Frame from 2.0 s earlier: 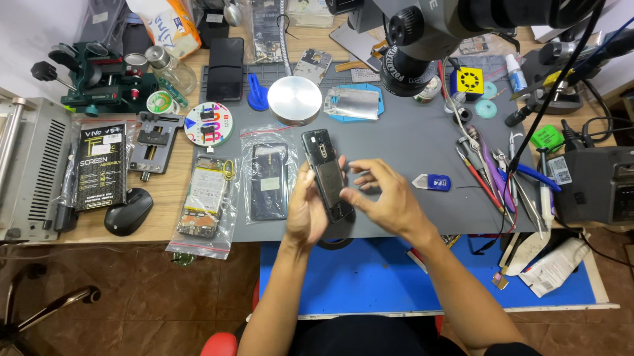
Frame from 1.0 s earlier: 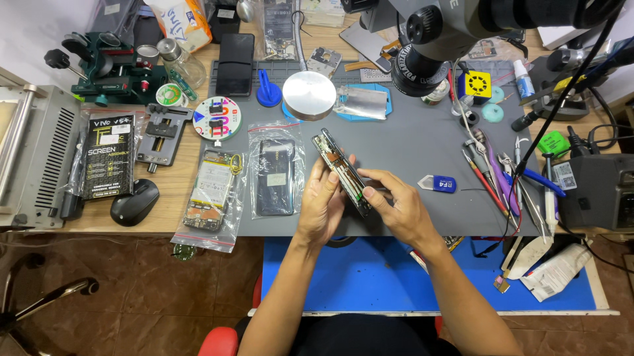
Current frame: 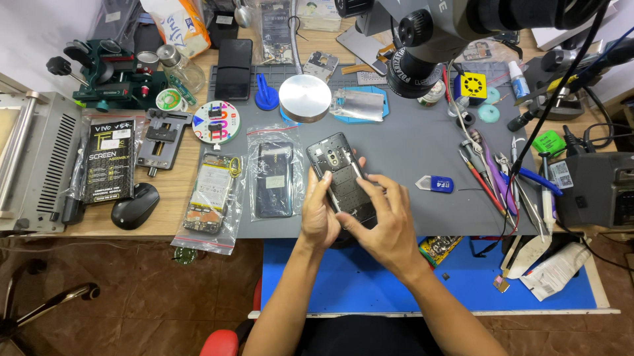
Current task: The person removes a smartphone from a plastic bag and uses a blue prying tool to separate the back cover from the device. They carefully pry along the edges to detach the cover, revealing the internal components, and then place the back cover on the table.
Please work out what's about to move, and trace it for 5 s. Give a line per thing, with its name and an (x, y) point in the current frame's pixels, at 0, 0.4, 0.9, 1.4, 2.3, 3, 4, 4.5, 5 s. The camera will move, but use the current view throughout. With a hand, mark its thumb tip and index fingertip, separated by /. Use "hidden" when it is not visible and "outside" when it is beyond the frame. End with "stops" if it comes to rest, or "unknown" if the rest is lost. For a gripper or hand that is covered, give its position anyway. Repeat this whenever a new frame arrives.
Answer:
smartphone body with orange flex cables: (340, 184) (319, 198) (338, 209) (341, 208) stops
black phone back housing: (342, 182) (321, 196) (339, 208) (341, 207) stops
blue prying tool: (436, 184) (433, 184) (405, 172) (365, 181) hidden (350, 182) (379, 182) (365, 178) (390, 163)
left hand: (332, 174)/(328, 148) (282, 167)/(310, 147) (306, 169)/(342, 158) (310, 169)/(346, 159) (337, 172)/(337, 160) (339, 171)/(340, 160) (338, 173)/(339, 161) (322, 169)/(337, 163) (310, 168)/(341, 163)
right hand: (338, 215)/(360, 181) (426, 185)/(438, 169) (393, 173)/(395, 166) (358, 180)/(355, 176) (357, 193)/(347, 182) (359, 192)/(346, 183) (372, 181)/(366, 168) (348, 180)/(348, 172) (386, 153)/(376, 148)

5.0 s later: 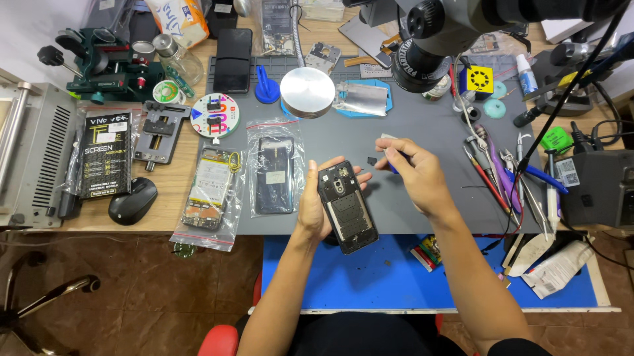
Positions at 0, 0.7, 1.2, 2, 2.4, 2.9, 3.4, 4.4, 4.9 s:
smartphone body with orange flex cables: (346, 208) (343, 209) (340, 207) (327, 185) (322, 190) (321, 194) (325, 191) (344, 181) (328, 169)
black phone back housing: (347, 207) (345, 208) (343, 206) (328, 187) (331, 182) (338, 178) (352, 164) (379, 161) (358, 158)
blue prying tool: (394, 159) (351, 157) (394, 157) (408, 156) stops
left hand: (312, 163)/(344, 159) (308, 167)/(342, 160) (305, 166)/(340, 159) (271, 166)/(305, 144) (270, 168)/(304, 146) (274, 166)/(305, 145) (280, 165)/(302, 144) (312, 152)/(307, 142) (325, 163)/(321, 146)
right hand: (390, 149)/(380, 143) (346, 163)/(335, 146) (387, 148)/(380, 145) (342, 223)/(347, 190) (351, 213)/(353, 185) (364, 199)/(357, 182) (388, 175)/(367, 170) (416, 170)/(397, 168) (394, 177)/(376, 170)

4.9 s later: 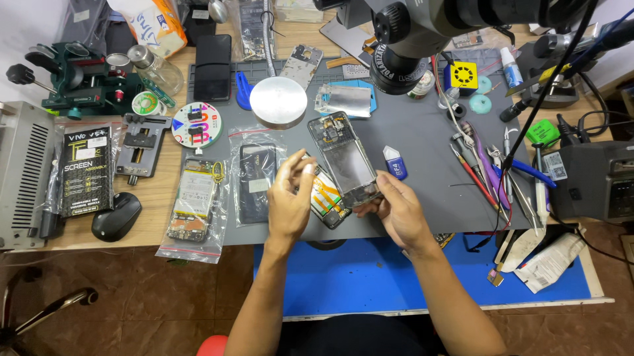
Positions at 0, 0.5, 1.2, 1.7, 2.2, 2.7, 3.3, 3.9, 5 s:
smartphone body with orange flex cables: (321, 194) (321, 194) (321, 194) (321, 194) (321, 194) (321, 194) (321, 194) (321, 194) (285, 195)
black phone back housing: (345, 160) (291, 173) (321, 217) (329, 220) (335, 223) (339, 220) (335, 198) (401, 144) (406, 151)
dark phone cover in a clear zip bag: (256, 182) (256, 182) (256, 182) (256, 182) (256, 182) (256, 182) (256, 182) (256, 182) (249, 169)
left hand: (309, 168)/(306, 150) (271, 176)/(275, 158) (307, 201)/(323, 191) (315, 203)/(329, 195) (319, 206)/(334, 201) (322, 203)/(328, 203) (308, 189)/(315, 181) (281, 182)/(278, 165) (259, 195)/(259, 181)
right hand: (381, 178)/(363, 172) (356, 174)/(354, 171) (335, 185)/(338, 185) (341, 191)/(340, 189) (345, 196)/(350, 196) (340, 195)/(348, 194) (382, 144)/(377, 138) (432, 167)/(432, 147) (314, 218)/(338, 179)

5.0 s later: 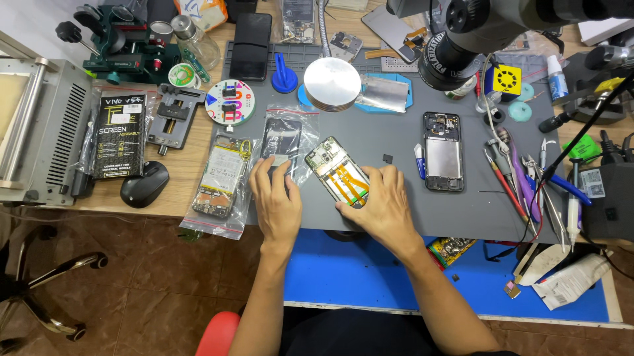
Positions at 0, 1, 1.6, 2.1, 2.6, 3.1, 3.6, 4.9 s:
smartphone body with orange flex cables: (340, 176) (375, 178) (379, 173) (381, 175) (379, 182) (375, 187) stops
left hand: (285, 178)/(287, 164) (363, 182)/(372, 166) (349, 166)/(373, 162) (340, 160)/(375, 159) (347, 159)/(361, 158) (345, 166)/(370, 159) (336, 169)/(376, 174) (336, 170)/(373, 167)
right hand: (338, 208)/(365, 171) (419, 162)/(398, 165) (403, 150)/(387, 164) (398, 149)/(382, 163) (386, 157)/(376, 170) (364, 191)/(365, 187) (393, 167)/(385, 182) (376, 167)/(374, 175)

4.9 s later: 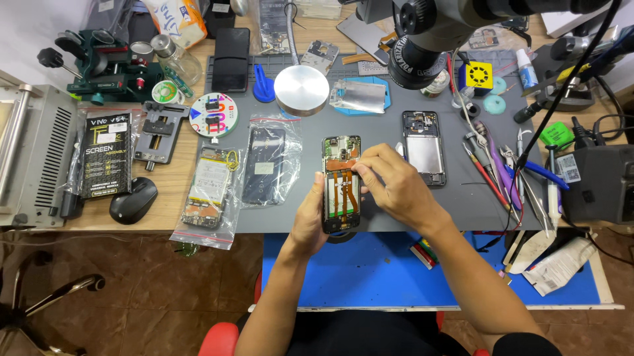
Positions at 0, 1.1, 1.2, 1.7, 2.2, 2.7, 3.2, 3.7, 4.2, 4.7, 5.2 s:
smartphone body with orange flex cables: (342, 184) (342, 180) (341, 180) (337, 167) (346, 174) (333, 155) (338, 170) (392, 187) (366, 187) (357, 180) (381, 196)
left hand: (319, 173)/(356, 168) (321, 172)/(355, 168) (321, 171)/(353, 167) (326, 161)/(343, 151) (329, 162)/(348, 155) (351, 166)/(344, 141) (356, 180)/(347, 154) (411, 201)/(409, 153) (383, 196)/(376, 166) (374, 186)/(363, 156) (398, 207)/(395, 177)
right hand: (355, 167)/(355, 175) (359, 165)/(366, 164) (361, 164)/(365, 163) (371, 186)/(364, 162) (375, 185)/(370, 166) (426, 196)/(420, 217) (428, 188)/(413, 195) (527, 147)/(516, 131) (466, 74)/(446, 87) (473, 126)/(495, 95) outside

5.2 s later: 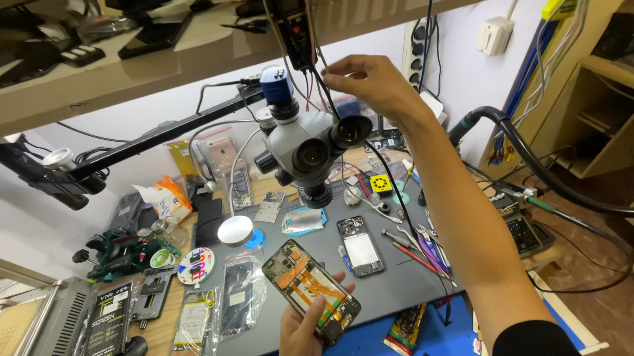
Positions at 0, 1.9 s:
smartphone body with orange flex cables: (311, 291) (274, 321)
left hand: (321, 295)/(323, 274) (283, 320)/(288, 298)
right hand: (323, 82)/(324, 77) outside/(619, 261)

